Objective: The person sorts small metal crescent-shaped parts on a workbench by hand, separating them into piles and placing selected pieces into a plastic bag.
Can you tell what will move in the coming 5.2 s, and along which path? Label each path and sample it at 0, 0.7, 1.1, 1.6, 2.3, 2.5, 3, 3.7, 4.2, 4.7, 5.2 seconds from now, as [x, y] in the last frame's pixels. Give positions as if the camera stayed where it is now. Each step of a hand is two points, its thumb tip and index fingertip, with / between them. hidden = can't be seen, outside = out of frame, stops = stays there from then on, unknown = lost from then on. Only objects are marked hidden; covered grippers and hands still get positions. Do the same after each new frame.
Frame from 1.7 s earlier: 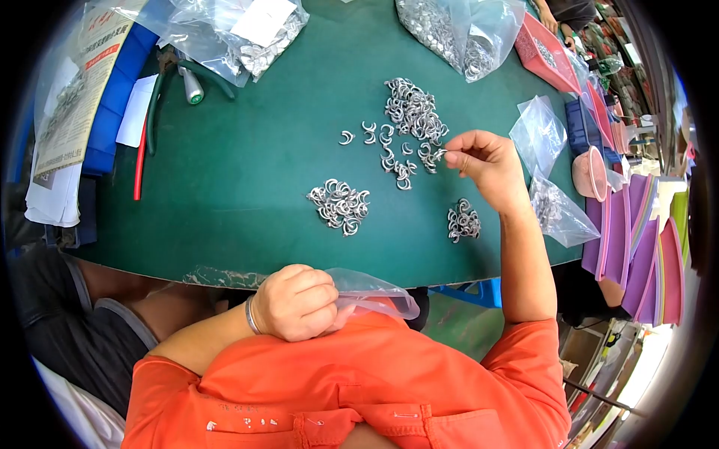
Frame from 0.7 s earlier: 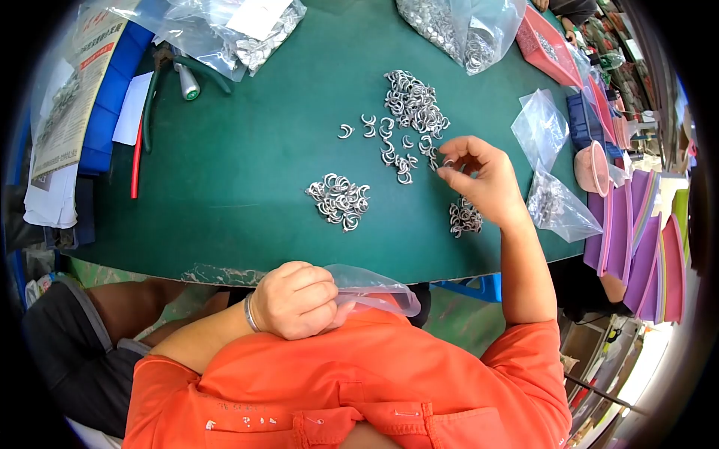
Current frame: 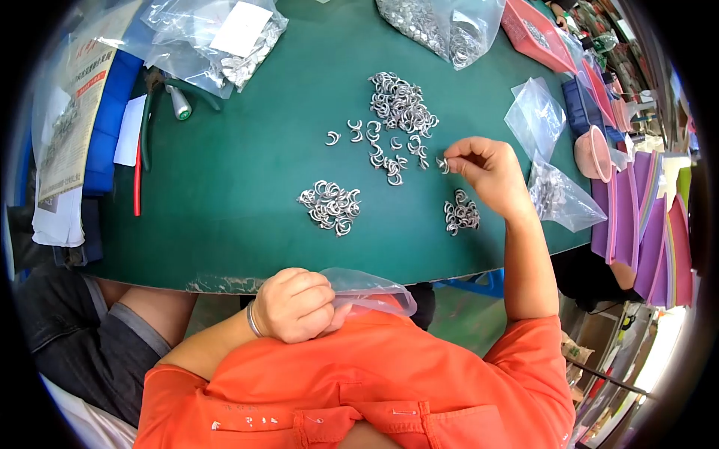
small clear plastic bag: [368, 293] [372, 292] [372, 293] [371, 292] [369, 292] [370, 294] [371, 294] [373, 295] [373, 302] stops
silver metal crescent: hidden [433, 134] [430, 134] [426, 131] [441, 125] [450, 125] [452, 134] hidden hidden hidden hidden
right hand: [450, 165]/[447, 156] [441, 145]/[443, 139] [435, 143]/[437, 132] [431, 138]/[437, 131] [440, 128]/[444, 119] [451, 126]/[454, 118] [468, 128]/[464, 122] [441, 136]/[446, 128] [464, 133]/[465, 129] [461, 127]/[466, 126] [457, 130]/[460, 125]

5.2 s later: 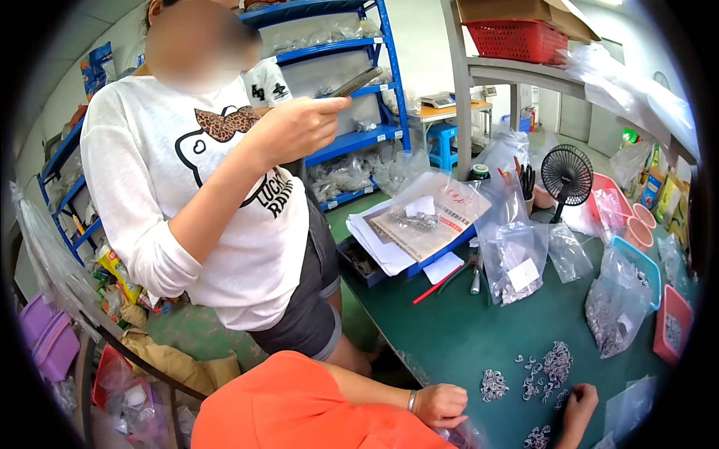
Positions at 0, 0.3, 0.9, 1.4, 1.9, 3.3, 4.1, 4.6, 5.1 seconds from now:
right hand: [575, 396]/[578, 393] [571, 397]/[574, 395] [571, 396]/[575, 395] [571, 399]/[573, 397] [570, 393]/[570, 391] [558, 397]/[566, 393] [571, 389]/[577, 388] [576, 395]/[578, 394] [564, 394]/[569, 391]

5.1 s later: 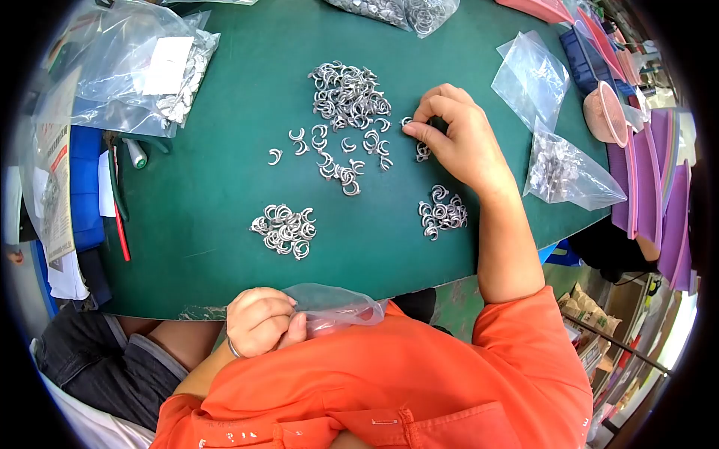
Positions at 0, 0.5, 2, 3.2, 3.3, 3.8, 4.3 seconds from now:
silver metal crescent: [406, 122] [404, 122] [393, 132] [395, 139] [396, 137] [392, 132] [391, 72]
right hand: [414, 128]/[419, 120] [408, 124]/[410, 117] [407, 132]/[394, 126] [400, 137]/[394, 132] [401, 137]/[395, 132] [405, 133]/[401, 127] [401, 48]/[385, 41]

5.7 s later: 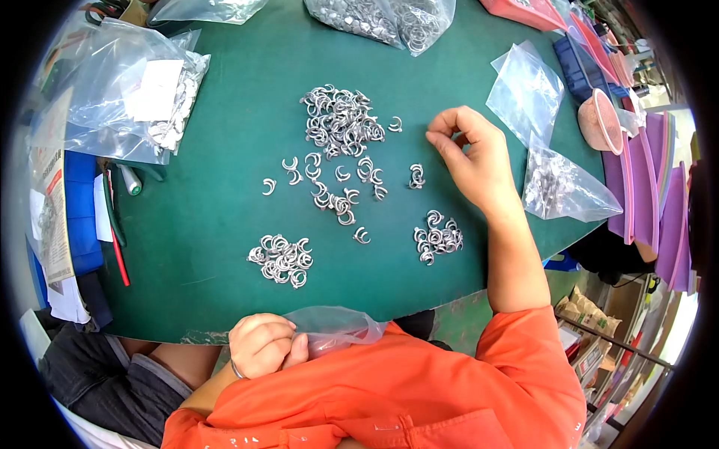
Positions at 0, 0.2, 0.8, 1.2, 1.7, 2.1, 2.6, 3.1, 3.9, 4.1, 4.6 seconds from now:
small clump of metal crescents: [416, 176] [416, 176] [416, 176] [416, 176] [416, 176] [412, 173] [409, 170] [403, 149] [382, 183] [339, 220] [311, 241]
silver metal crescent: [395, 125] [395, 124] [406, 135] [413, 142] [435, 151] hidden hidden hidden hidden hidden hidden
left hand: [304, 333]/[293, 343] [305, 333]/[292, 343] [305, 333]/[294, 343] [304, 334]/[291, 344] [303, 332]/[290, 342] [304, 332]/[291, 341] [305, 333]/[292, 343] [304, 334]/[291, 344] [309, 343]/[292, 340] [292, 315]/[277, 308] [295, 250]/[298, 243]
right hand: [428, 139]/[431, 127] [402, 130]/[402, 118] [423, 128]/[424, 120] [411, 147]/[412, 135] [433, 159]/[435, 145] [424, 185]/[426, 175] [428, 172]/[425, 164] [431, 147]/[424, 139] [391, 189]/[391, 174] [350, 229]/[352, 190] [317, 256]/[315, 226]

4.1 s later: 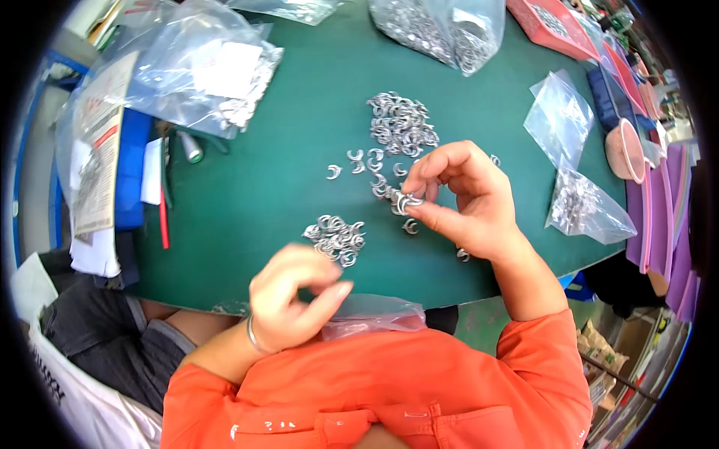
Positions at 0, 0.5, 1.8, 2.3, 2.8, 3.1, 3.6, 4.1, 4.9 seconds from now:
small clump of metal crescents: [402, 202] [376, 216] [378, 221] [375, 217] [375, 216] [376, 222] [468, 190] [455, 199] [463, 202]
left hand: [343, 286]/[333, 275] [360, 223]/[362, 218] [364, 234]/[362, 229] [355, 225]/[357, 221] [355, 225]/[362, 221] [359, 230]/[363, 223] [345, 317]/[338, 287] [330, 316]/[330, 313] [329, 316]/[327, 311]
right hand: [409, 211]/[417, 177] [379, 231]/[385, 202] [382, 228]/[379, 207] [384, 230]/[379, 204] [382, 222]/[361, 206] [378, 232]/[365, 212] [473, 188]/[467, 179] [465, 199]/[460, 186] [511, 169]/[508, 160]

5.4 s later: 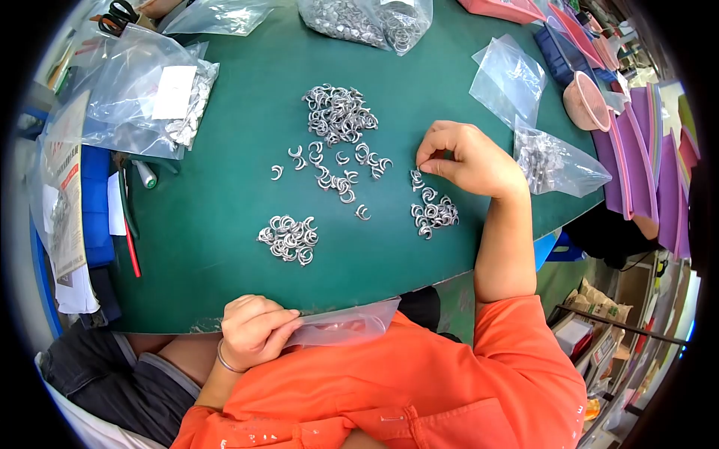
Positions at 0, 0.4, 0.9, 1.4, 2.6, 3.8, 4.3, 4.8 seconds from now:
silver metal crescent: [386, 164] [386, 164] [386, 166] [420, 164] [399, 161] hidden hidden hidden
silver metal crescent: hidden hidden [376, 176] [376, 176] [376, 176] [377, 165] [384, 170] [391, 175]
silver metal crescent: hidden hidden hidden hidden [361, 157] [361, 157] [361, 157] [372, 147]
right hand: [427, 168]/[423, 159] [412, 179]/[404, 166] [397, 161]/[393, 155] [431, 157]/[422, 152] [396, 156]/[388, 151] [386, 169]/[388, 156] [379, 165]/[370, 152] [378, 151]/[371, 146]

